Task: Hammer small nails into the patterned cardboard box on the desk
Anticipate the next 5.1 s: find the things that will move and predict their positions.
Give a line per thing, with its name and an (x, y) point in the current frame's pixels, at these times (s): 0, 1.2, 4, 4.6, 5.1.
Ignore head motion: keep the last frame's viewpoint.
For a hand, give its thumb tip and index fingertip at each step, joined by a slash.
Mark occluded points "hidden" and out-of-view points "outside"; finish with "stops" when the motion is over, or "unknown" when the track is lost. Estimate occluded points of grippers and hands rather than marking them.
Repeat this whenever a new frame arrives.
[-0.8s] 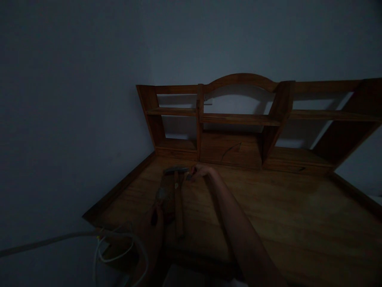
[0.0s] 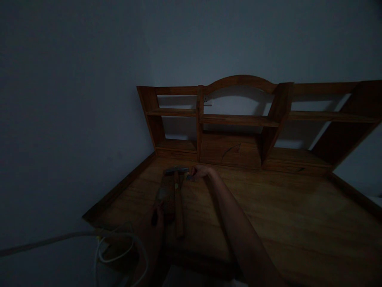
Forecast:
wooden-handled hammer: (178, 196) (178, 196) hidden (293, 201) (287, 201)
patterned cardboard box: (167, 197) (166, 197) (192, 217) (223, 209) (235, 207)
left hand: (160, 208)/(159, 203) (160, 208)/(159, 204) (179, 238)/(205, 216) (215, 206)/(210, 194) (229, 206)/(225, 194)

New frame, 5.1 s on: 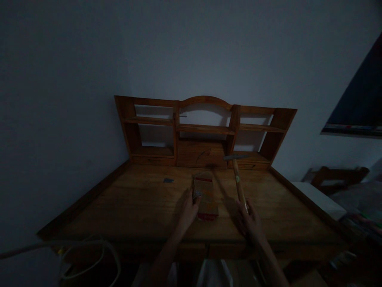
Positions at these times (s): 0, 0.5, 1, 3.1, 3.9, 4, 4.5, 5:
left hand: (200, 196)/(198, 188) (196, 204)/(193, 196) (195, 201)/(191, 193) (167, 176)/(165, 177) (168, 172)/(166, 170) (168, 172)/(166, 171) (166, 171)/(163, 171) (163, 169)/(163, 167)

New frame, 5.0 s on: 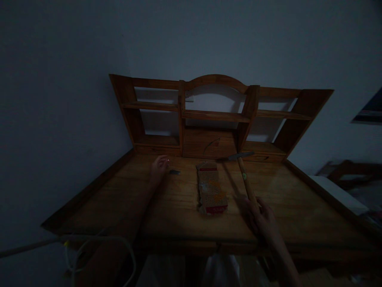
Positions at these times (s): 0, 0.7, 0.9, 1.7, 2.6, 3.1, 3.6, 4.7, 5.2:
left hand: (168, 160)/(168, 158) (169, 163)/(167, 161) (170, 163)/(168, 162) (168, 165)/(167, 163) (166, 165)/(166, 163) (165, 166)/(165, 163) stops

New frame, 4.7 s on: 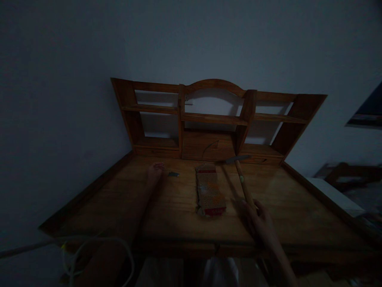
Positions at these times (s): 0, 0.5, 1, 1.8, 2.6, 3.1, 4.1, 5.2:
wooden-handled hammer: (244, 185) (250, 185) (256, 186) (252, 187) (251, 186) (252, 185) (251, 185) hidden
small nail: (162, 167) (164, 168) (163, 166) hidden hidden (190, 159) (201, 169) (202, 170)
right hand: (245, 204)/(245, 204) (248, 204)/(249, 205) (252, 203)/(253, 204) (249, 203)/(249, 203) stops

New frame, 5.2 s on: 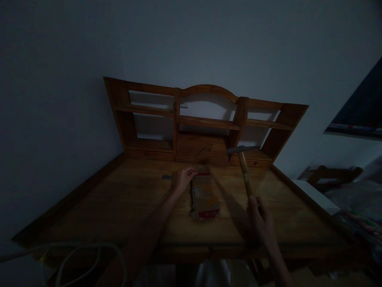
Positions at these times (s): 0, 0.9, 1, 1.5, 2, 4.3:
wooden-handled hammer: hidden (221, 175) (221, 174) (220, 176) (220, 175) (239, 189)
left hand: (197, 173)/(196, 172) (198, 173)/(197, 173) (198, 173)/(198, 173) (198, 174)/(198, 174) (198, 174)/(197, 174) (168, 174)/(166, 172)

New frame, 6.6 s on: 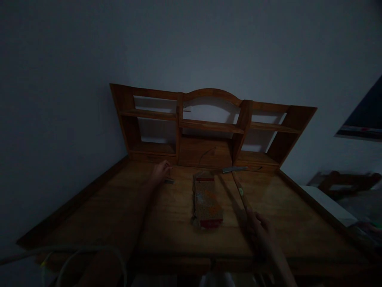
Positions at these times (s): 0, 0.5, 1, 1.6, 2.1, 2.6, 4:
small nail: (171, 167) (173, 171) (174, 174) (199, 178) (202, 177) hidden (201, 180)
left hand: (171, 167)/(171, 167) (174, 171)/(173, 170) (175, 173)/(173, 173) (200, 179)/(198, 178) (200, 179)/(202, 177) unknown

